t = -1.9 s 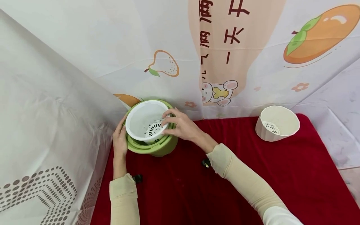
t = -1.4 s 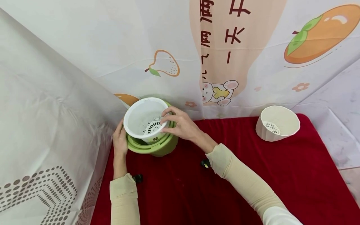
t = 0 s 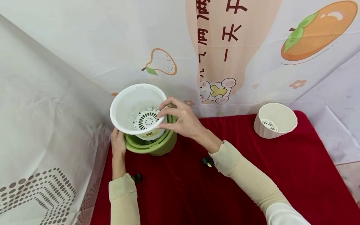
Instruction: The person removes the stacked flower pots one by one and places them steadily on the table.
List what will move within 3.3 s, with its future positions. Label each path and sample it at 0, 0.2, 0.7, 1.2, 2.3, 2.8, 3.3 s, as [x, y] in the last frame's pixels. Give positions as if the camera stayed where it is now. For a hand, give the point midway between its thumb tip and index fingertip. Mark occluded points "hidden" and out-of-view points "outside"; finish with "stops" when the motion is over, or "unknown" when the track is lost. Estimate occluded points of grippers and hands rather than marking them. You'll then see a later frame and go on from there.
white round flower pot: [140, 112] [140, 111] [145, 107] [156, 106] [184, 105] [202, 107] [214, 110]
right hand: [156, 124] [155, 123] [160, 120] [171, 119] [201, 118] [220, 122] [232, 125]

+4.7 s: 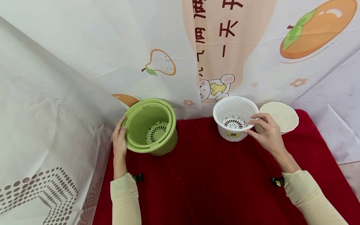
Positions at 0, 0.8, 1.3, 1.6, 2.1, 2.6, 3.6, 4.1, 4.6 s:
white round flower pot: [235, 117] [237, 119] [240, 119] [241, 119] [242, 117] stops
right hand: [248, 130] [249, 132] [252, 132] [252, 133] [254, 130] [256, 129] [245, 126] [230, 124] [222, 123]

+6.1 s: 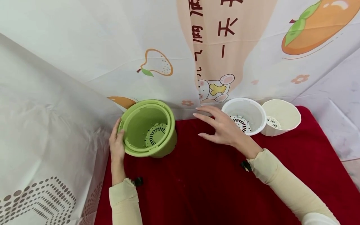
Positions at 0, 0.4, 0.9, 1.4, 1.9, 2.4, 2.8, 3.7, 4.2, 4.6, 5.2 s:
right hand: [195, 126] [188, 127] [183, 127] [175, 128] [169, 131] [165, 134] [163, 135] [162, 140] stops

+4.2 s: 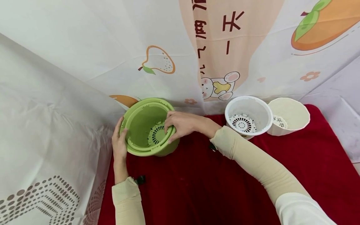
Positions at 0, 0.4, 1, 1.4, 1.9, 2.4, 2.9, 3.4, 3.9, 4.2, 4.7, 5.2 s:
green round flower pot: [150, 127] [150, 127] [150, 126] [151, 125] [150, 125] [150, 125] [149, 124] [147, 123] [144, 118] [142, 117] [138, 115] [138, 111]
left hand: [120, 123] [120, 122] [118, 122] [117, 121] [117, 122] [117, 122] [116, 122] [118, 126] [118, 125] [119, 127] [115, 129] [115, 127]
right hand: [165, 140] [166, 140] [166, 141] [166, 138] [166, 138] [164, 138] [164, 137] [160, 137] [158, 134] stops

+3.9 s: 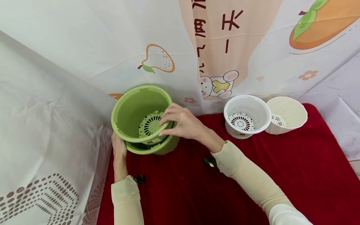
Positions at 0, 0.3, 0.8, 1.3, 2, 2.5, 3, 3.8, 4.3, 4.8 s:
green round flower pot: [143, 116] [142, 115] [138, 113] [138, 109] [148, 105] [165, 102] [173, 101] [189, 102] [198, 102] [203, 104]
right hand: [158, 132] [156, 132] [155, 133] [156, 132] [166, 129] [181, 126] [190, 125] [208, 126] [217, 128] [221, 129]

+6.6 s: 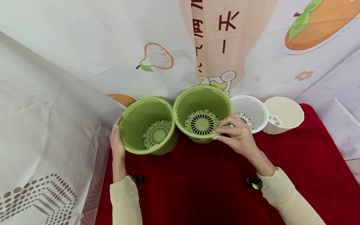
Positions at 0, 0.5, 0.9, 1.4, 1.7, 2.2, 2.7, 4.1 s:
green round flower pot: [203, 114] [203, 117] [201, 118] [202, 118] [203, 118] [203, 121] [203, 123] [203, 124]
left hand: [114, 121] [114, 122] [114, 122] [114, 121] [114, 121] [114, 120] [114, 120] [123, 122]
right hand: [213, 138] [212, 139] [210, 140] [212, 140] [212, 141] [212, 143] [211, 145] [211, 139]

